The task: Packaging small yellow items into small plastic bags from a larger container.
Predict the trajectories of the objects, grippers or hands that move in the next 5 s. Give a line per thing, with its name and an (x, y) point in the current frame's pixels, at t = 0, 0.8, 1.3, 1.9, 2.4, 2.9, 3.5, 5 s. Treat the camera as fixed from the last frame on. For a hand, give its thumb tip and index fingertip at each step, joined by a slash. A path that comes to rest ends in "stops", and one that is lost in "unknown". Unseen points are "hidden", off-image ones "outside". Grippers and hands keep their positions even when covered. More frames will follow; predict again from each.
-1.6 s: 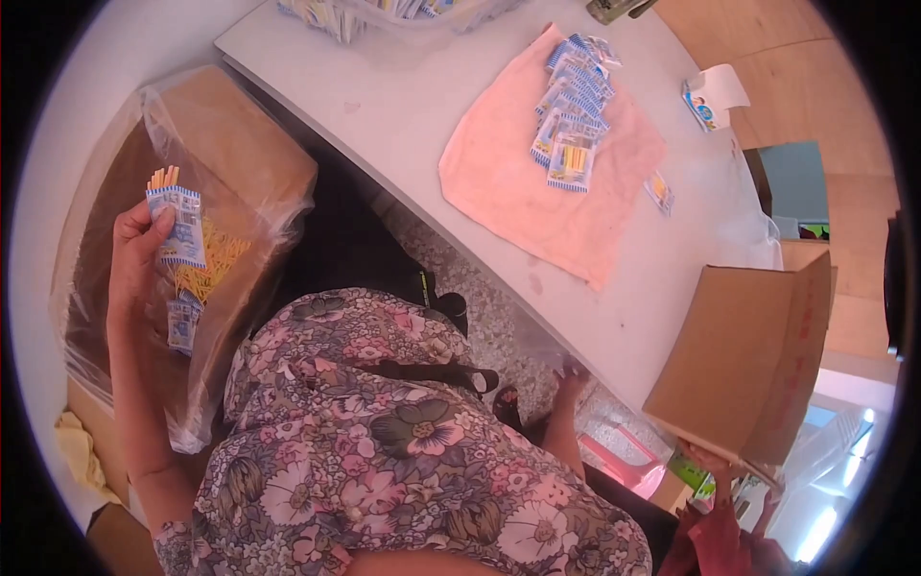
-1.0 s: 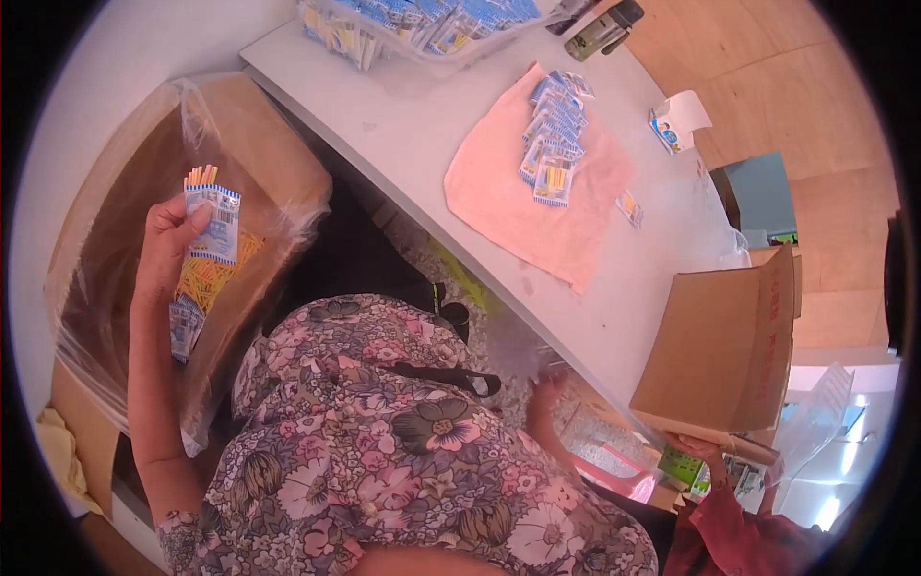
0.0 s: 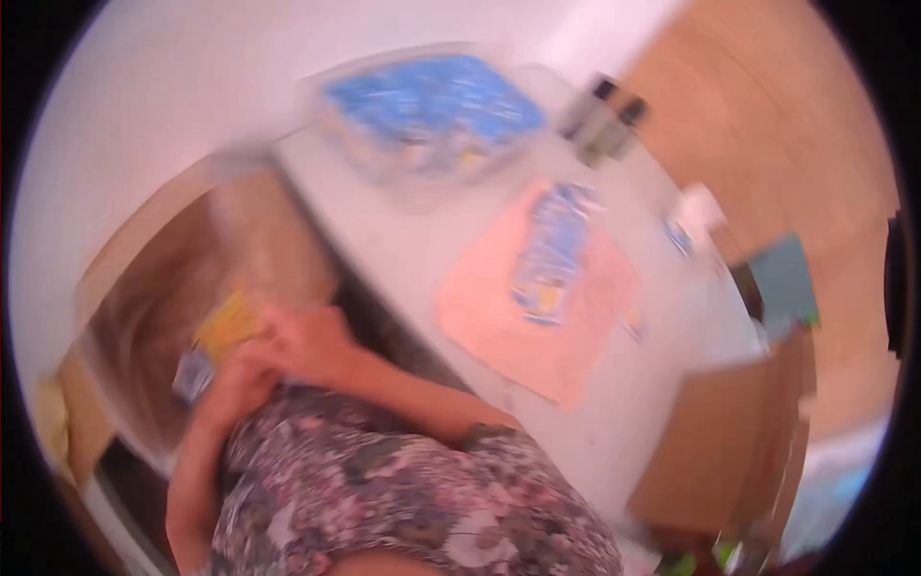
small blue and white plastic bag: hidden (230, 315) (198, 303) (168, 316) (231, 272) (534, 273) (539, 270) hidden
bunch of yellow sticks: hidden (282, 320) (188, 290) (159, 300) (232, 278) (536, 274) (537, 269) hidden
stack of filled blue and white bags: (550, 256) (550, 256) (550, 256) (550, 256) (550, 256) (550, 256) (560, 236) (568, 249)
left hand: (284, 369)/(297, 352) (221, 316)/(225, 321) (224, 308)/(225, 301) (217, 304)/(226, 305) (214, 340)/(216, 334) (223, 374)/(206, 353) (465, 306)/(465, 265) (549, 282)/(560, 235)
right hand: (253, 349)/(281, 331) (281, 288)/(289, 293) (210, 255)/(227, 255) (189, 267)/(200, 267) (320, 270)/(314, 256) (577, 271)/(579, 263) (587, 214)/(588, 199) (553, 291)/(580, 242)

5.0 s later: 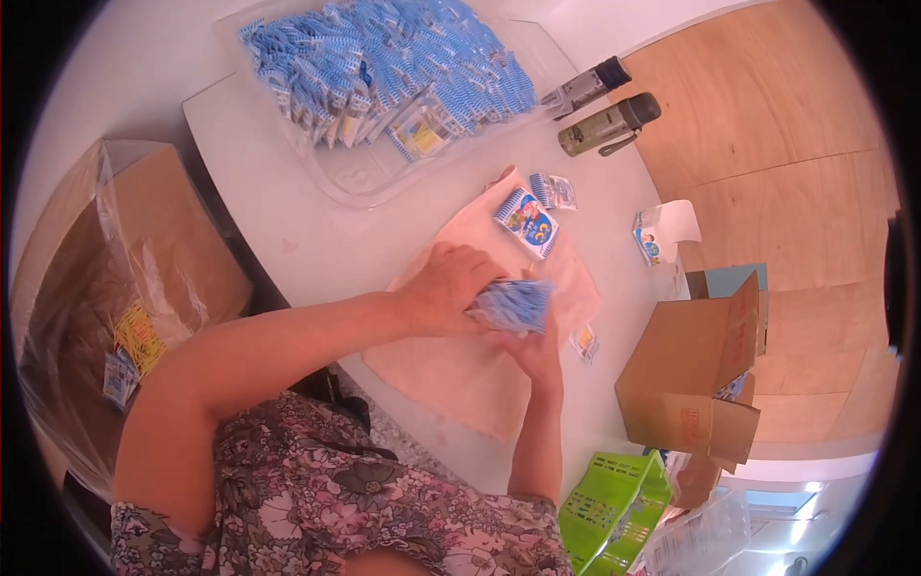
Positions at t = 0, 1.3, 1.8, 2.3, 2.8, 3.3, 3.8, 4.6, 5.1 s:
stack of filled blue and white bags: (514, 305) (448, 85) (409, 120) (437, 121) hidden hidden hidden hidden hidden
small blue and white plastic bag: hidden hidden hidden hidden (146, 360) (146, 360) (146, 356) (129, 336) (114, 294)
left hand: (483, 329)/(504, 276) (385, 129)/(392, 123) (370, 108)/(385, 92) (125, 344)/(124, 340) (142, 379)/(127, 354) (112, 360)/(112, 355) (112, 348)/(111, 341) (105, 345)/(106, 342) (102, 320)/(107, 320)
right hand: (486, 338)/(526, 278) (455, 91)/(491, 75) (400, 139)/(435, 121) (442, 138)/(478, 99) (420, 119)/(438, 102) (123, 326)/(117, 318) (125, 349)/(117, 333) (115, 341)/(115, 322) (193, 277)/(201, 273)

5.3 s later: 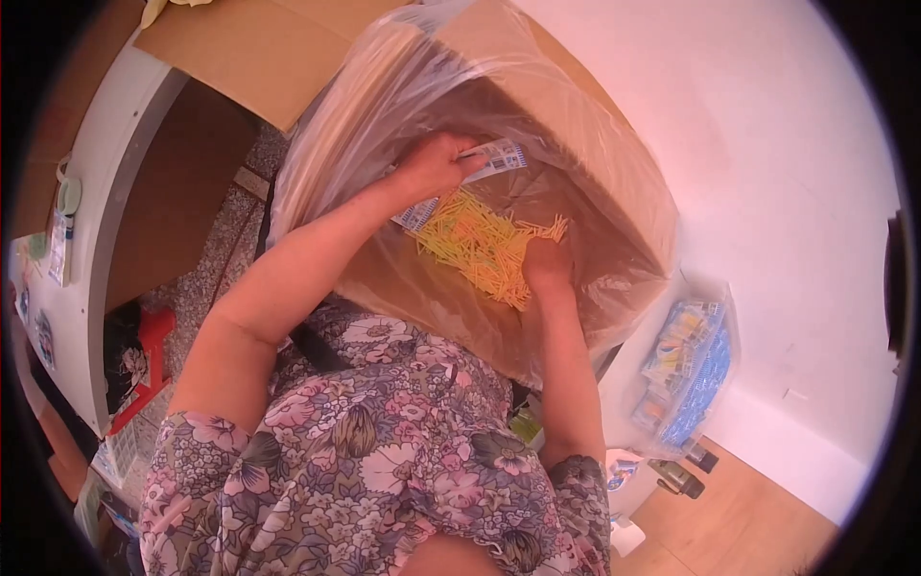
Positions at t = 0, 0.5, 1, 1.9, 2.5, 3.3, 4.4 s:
small blue and white plastic bag: (494, 158) (499, 166) (505, 168) (512, 283) (509, 304) (516, 263) (521, 269)
bunch of yellow sticks: hidden hidden (545, 245) (543, 245) (542, 268) (519, 334) hidden
left hand: (480, 160)/(476, 163) (488, 164)/(480, 161) (489, 169)/(485, 168) (511, 281)/(509, 282) (511, 298)/(514, 293) (511, 257)/(517, 257) (518, 263)/(520, 272)
right hand: (533, 254)/(534, 253) (510, 238)/(518, 245) (544, 235)/(538, 238) (561, 231)/(540, 228) (526, 249)/(530, 256) (526, 301)/(534, 317) (500, 285)/(549, 249)

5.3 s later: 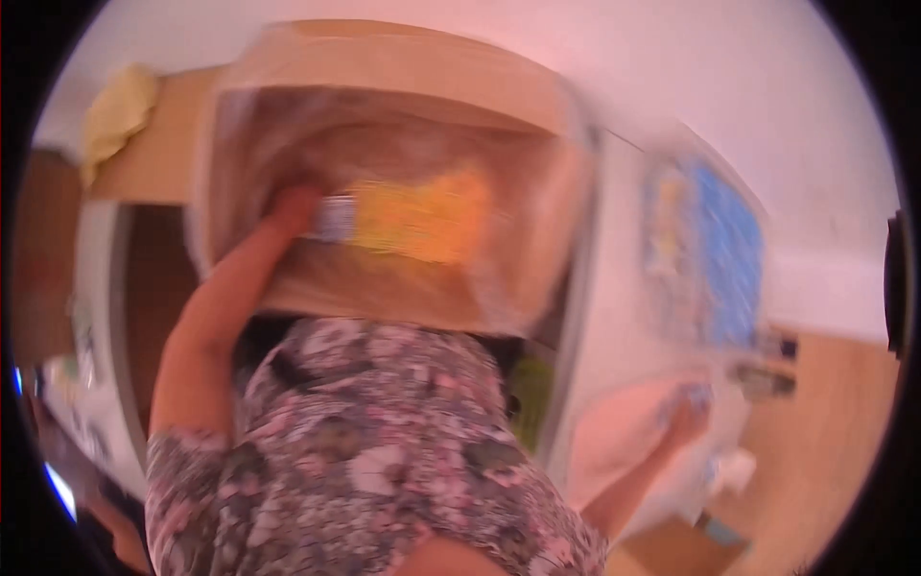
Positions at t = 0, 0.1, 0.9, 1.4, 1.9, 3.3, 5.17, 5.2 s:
small blue and white plastic bag: (691, 403) (693, 390) (674, 396) stops
small blue and white plastic bag: (331, 217) (331, 217) (323, 222) (366, 178) (384, 174) (393, 236) (440, 273) (440, 272)
bunch of yellow sticks: hidden hidden hidden hidden hidden (439, 176) (436, 221) (438, 220)
left hand: (309, 208)/(315, 200) (306, 208)/(313, 198) (297, 196)/(298, 198) (330, 177)/(327, 181) (339, 176)/(339, 178) (361, 225)/(364, 222) (425, 261)/(430, 256) (424, 261)/(429, 256)
right hand: (685, 397)/(701, 398) (693, 382)/(715, 385) (659, 302)/(679, 287) (440, 231)/(453, 223) (446, 245)/(461, 232) (439, 140)/(430, 153) (423, 225)/(420, 174) (423, 227)/(421, 176)

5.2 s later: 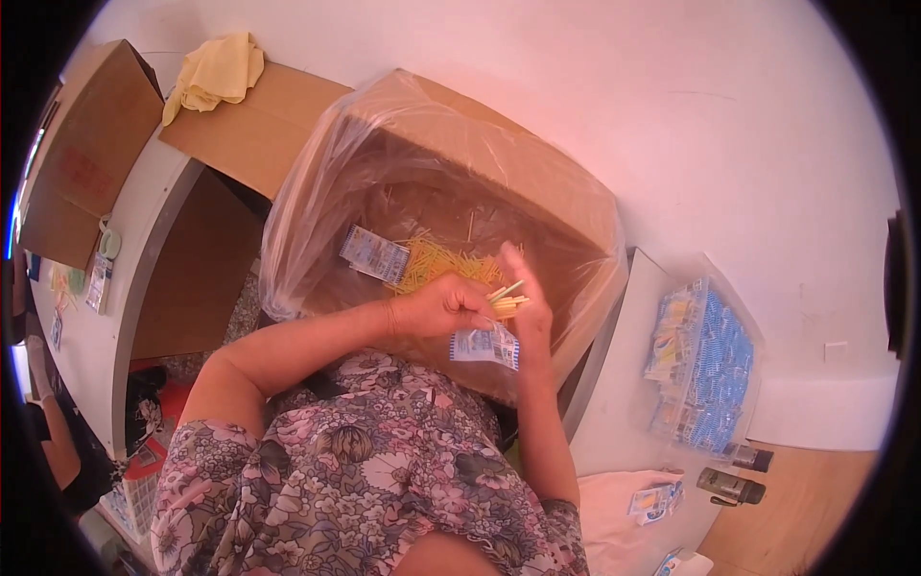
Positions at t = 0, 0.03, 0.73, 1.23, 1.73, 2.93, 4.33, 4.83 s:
small blue and white plastic bag: (485, 344) (485, 344) (451, 294) (463, 292) (485, 304) (528, 310) (639, 490) (639, 490)
bunch of yellow sticks: (507, 301) (507, 301) (482, 322) (519, 321) (515, 302) hidden hidden hidden
small blue and white plastic bag: (374, 255) (374, 255) (374, 255) (374, 255) (374, 255) (374, 255) (392, 258) (447, 227)
left hand: (486, 330)/(491, 327) (486, 330)/(490, 327) (443, 292)/(449, 295) (465, 281)/(471, 287) (474, 302)/(481, 296) (501, 293)/(502, 299) (394, 223)/(402, 223) (438, 221)/(433, 228)
right hand: (497, 301)/(504, 259) (497, 302)/(505, 261) (485, 294)/(492, 301) (522, 280)/(528, 307) (519, 260)/(522, 287) (535, 318)/(546, 303) (517, 314)/(521, 296) (470, 282)/(488, 285)

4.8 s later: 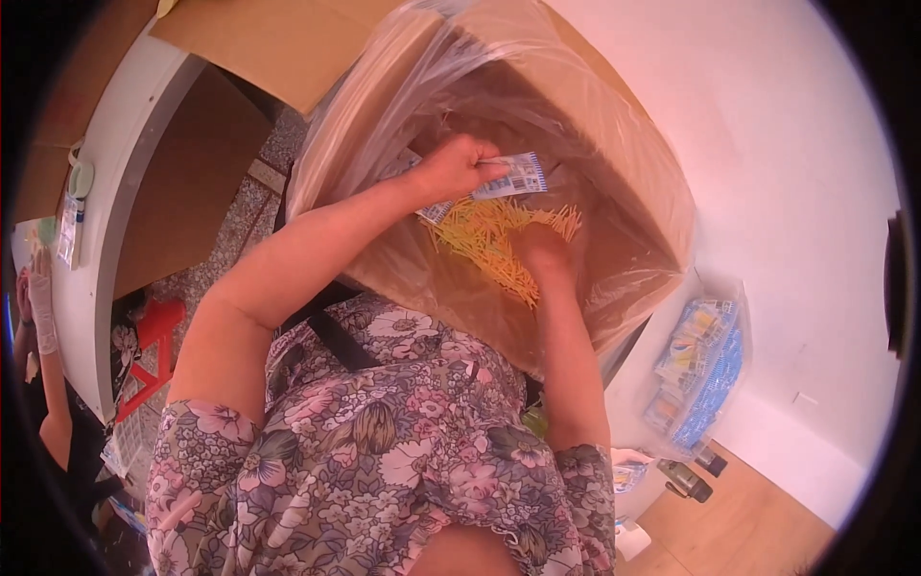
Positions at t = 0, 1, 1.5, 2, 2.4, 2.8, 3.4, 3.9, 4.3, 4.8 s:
small blue and white plastic bag: (508, 176) (518, 182) (518, 183) (515, 178) (517, 178) (511, 172) (517, 161) (511, 161) (508, 163) (518, 260)
bunch of yellow sticks: hidden hidden hidden hidden (570, 221) (572, 191) (557, 215) (545, 233) (574, 198) (553, 219)
left hand: (504, 171)/(493, 175) (511, 178)/(500, 177) (512, 178)/(503, 175) (509, 173)/(501, 171) (508, 173)/(499, 172) (502, 168)/(493, 172) (507, 158)/(498, 166) (500, 158)/(491, 163) (502, 161)/(498, 168) (522, 257)/(520, 258)
right hand: (512, 234)/(527, 238) (535, 224)/(542, 232) (535, 231)/(547, 237) (505, 229)/(516, 230) (549, 223)/(548, 230) (579, 168)/(572, 170) (498, 236)/(511, 238) (539, 220)/(530, 227) (580, 168)/(577, 171) (549, 196)/(523, 202)

